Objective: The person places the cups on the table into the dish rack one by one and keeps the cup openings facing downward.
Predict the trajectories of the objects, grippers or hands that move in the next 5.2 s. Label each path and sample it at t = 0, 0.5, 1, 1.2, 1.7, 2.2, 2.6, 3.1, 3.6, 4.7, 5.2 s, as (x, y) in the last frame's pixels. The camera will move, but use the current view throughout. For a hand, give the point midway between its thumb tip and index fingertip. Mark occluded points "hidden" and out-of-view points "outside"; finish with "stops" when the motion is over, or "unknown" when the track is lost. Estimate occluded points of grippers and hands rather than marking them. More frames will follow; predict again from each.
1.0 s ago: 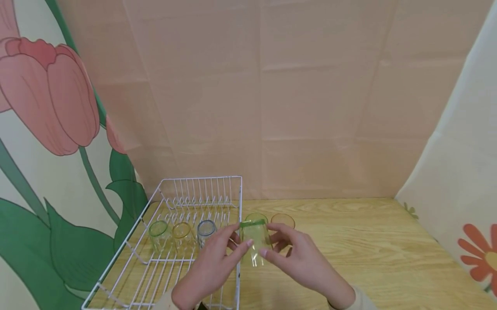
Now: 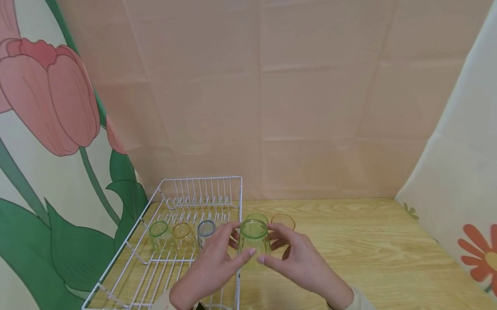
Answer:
green translucent cup: (254, 239) (252, 241) (249, 244) (245, 245) (222, 241) (192, 239) (172, 239) (161, 240) (152, 252) (154, 258) (152, 258)
left hand: (262, 237) (264, 238) (262, 243) (257, 242) (232, 236) (203, 232) (181, 233) (167, 234) (159, 247) (160, 258) (162, 250)
right hand: (272, 242) (270, 245) (267, 248) (267, 248) (273, 246) (277, 245) (285, 238) (285, 239) (288, 238) stops

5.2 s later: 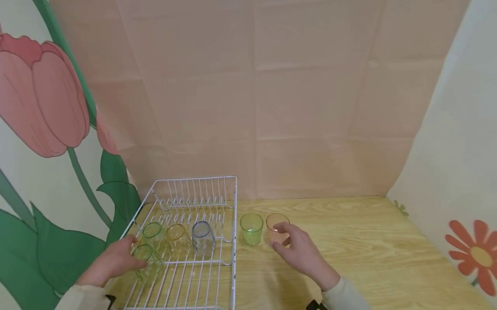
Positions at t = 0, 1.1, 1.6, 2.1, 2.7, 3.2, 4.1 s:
pink translucent cup: (277, 229) (277, 229) (277, 229) (275, 232) (273, 229) (264, 234) (256, 240)
left hand: (155, 252) (210, 242) (223, 244) (234, 245) (242, 245) (249, 242) (259, 240)
right hand: (285, 235) (299, 223) (485, 235) (298, 225) (295, 222) (288, 228) (279, 234)

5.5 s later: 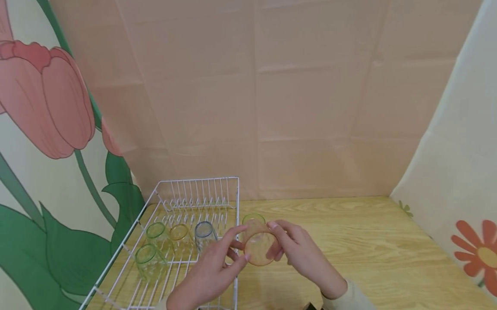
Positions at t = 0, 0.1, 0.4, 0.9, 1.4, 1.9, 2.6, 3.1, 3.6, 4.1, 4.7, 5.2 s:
pink translucent cup: (259, 245) (259, 245) (257, 243) (255, 241) (254, 236) (254, 237) (253, 241) (253, 240) (253, 238) (251, 239) (249, 242) (248, 244)
right hand: (280, 225) (279, 226) (278, 226) (276, 228) (276, 229) (273, 232) (271, 236) (271, 237) (270, 238) (269, 241) (267, 245) (265, 247)

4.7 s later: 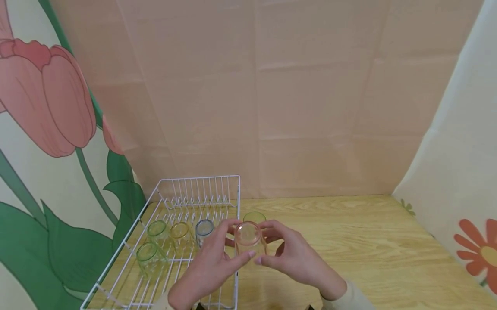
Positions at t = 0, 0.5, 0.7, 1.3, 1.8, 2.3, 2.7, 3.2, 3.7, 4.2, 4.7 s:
pink translucent cup: (250, 240) (250, 242) (249, 243) (246, 245) (227, 236) (195, 233) (184, 243) (180, 254) (178, 257) stops
left hand: (261, 238) (262, 240) (263, 242) (260, 243) (238, 230) (205, 227) (193, 240) (189, 251) (186, 254) (186, 256) (185, 258)
right hand: (267, 244) (266, 245) (266, 247) (263, 248) (269, 244) (275, 239) stops

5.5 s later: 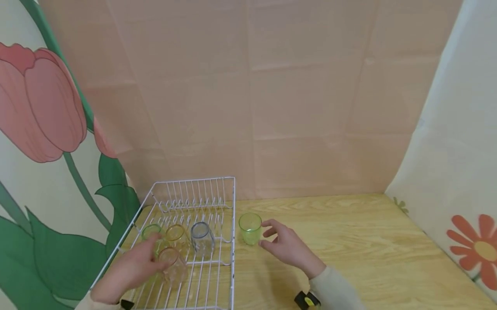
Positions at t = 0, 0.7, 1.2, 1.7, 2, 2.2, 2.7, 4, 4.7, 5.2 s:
green translucent cup: (250, 228) (250, 228) (250, 228) (250, 228) (251, 229) (252, 231) (260, 228) (250, 243) stops
left hand: (182, 248) (205, 251) (211, 255) (213, 257) (216, 256) (220, 254) (227, 250) (247, 240) (249, 240) (253, 245)
right hand: (272, 233) (277, 217) (483, 232) (483, 226) (479, 233) (483, 231) (281, 224) (273, 237) (271, 225) (271, 229)

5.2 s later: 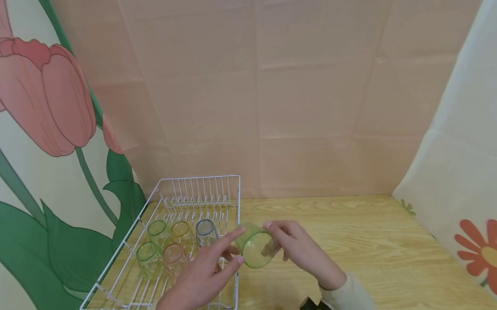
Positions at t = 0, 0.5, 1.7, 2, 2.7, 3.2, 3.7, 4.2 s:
right hand: (275, 229) (273, 230) (271, 234) (270, 235) (270, 236) (268, 238) (266, 241) (263, 246)

